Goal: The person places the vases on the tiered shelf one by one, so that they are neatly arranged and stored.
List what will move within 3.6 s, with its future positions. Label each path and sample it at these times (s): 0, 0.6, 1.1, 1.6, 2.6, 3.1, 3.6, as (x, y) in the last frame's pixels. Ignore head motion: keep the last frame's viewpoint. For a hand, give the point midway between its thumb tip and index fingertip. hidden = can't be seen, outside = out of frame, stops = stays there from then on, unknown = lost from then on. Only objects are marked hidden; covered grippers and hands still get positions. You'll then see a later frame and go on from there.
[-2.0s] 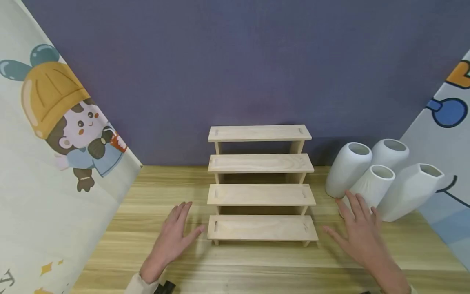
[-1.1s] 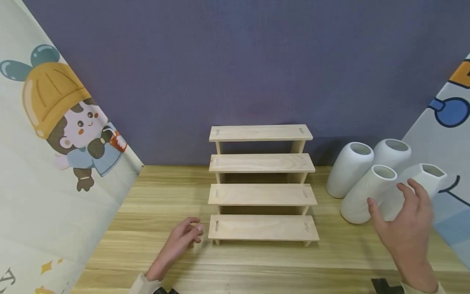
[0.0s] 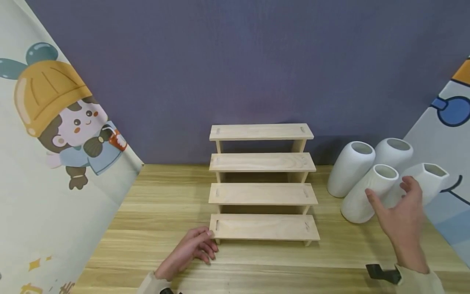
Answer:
white textured tapered vase: (366, 194) (366, 194) (366, 194) (365, 194) (369, 195) (366, 199) (358, 203)
right hand: (395, 184) (384, 179) (380, 177) (379, 177) (383, 176) (377, 178) (367, 180)

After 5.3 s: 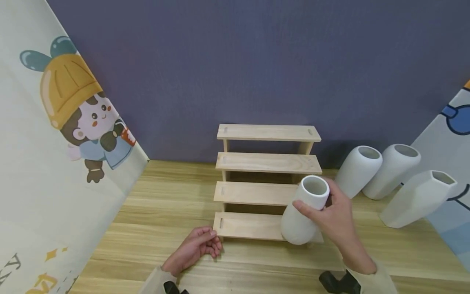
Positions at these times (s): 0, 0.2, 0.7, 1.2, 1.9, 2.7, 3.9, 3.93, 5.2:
white textured tapered vase: (304, 211) (296, 210) (278, 209) (264, 207) (246, 205) (238, 204) stops
right hand: (305, 194) (296, 193) (276, 192) (261, 190) (238, 188) (230, 189) (267, 188) (269, 188) (362, 179)

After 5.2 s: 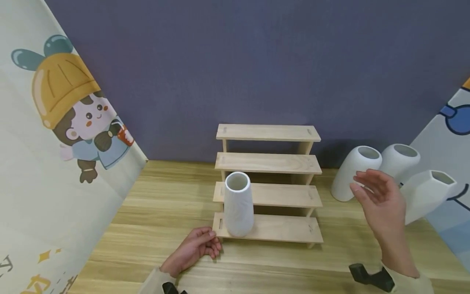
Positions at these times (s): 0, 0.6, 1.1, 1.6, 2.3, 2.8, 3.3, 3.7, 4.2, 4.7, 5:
right hand: (363, 180) (408, 180) (434, 185) (453, 190) (462, 195) (448, 191) (440, 189) (435, 186) (437, 185) (441, 187) (446, 189)

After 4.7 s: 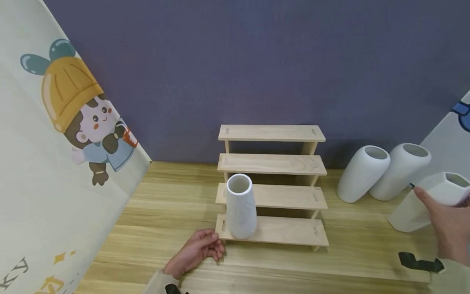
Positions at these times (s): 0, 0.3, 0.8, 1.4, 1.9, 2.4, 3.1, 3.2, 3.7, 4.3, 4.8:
white faceted vase: (428, 201) (432, 202) (432, 203) (431, 200) (428, 197) (417, 193) (391, 185) (385, 184) (356, 179) (332, 200) (304, 192)
right hand: (454, 189) (459, 190) (457, 189) (452, 188) (444, 184) (431, 179) (398, 171) (391, 170) (363, 167) (338, 183) (307, 177)

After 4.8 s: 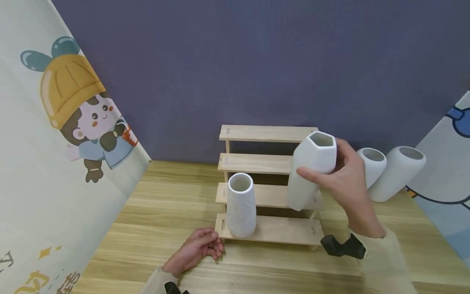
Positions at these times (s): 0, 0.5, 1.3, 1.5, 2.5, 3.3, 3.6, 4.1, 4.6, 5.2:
white faceted vase: (311, 170) (291, 175) (266, 172) (263, 172) (262, 171) (264, 166) stops
right hand: (314, 156) (289, 161) (264, 160) (260, 159) (260, 157) (298, 151) (338, 144) (380, 150) (401, 155) (403, 160)

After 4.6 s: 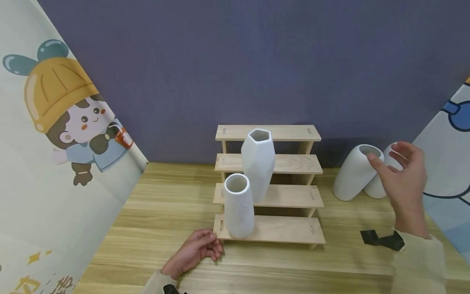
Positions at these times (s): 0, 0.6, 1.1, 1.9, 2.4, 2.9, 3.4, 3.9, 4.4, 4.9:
white smooth rounded vase: (357, 172) (357, 172) (357, 172) (362, 172) (361, 172) (362, 173) (373, 147) (378, 138) (391, 123) (395, 105)
left hand: (218, 242) (218, 242) (218, 242) (217, 243) (217, 243) (217, 242) (225, 234) stops
right hand: (391, 149) (392, 154) (382, 159) (368, 163) (367, 163) (368, 164) (370, 149) (371, 144) (376, 134) (378, 121)

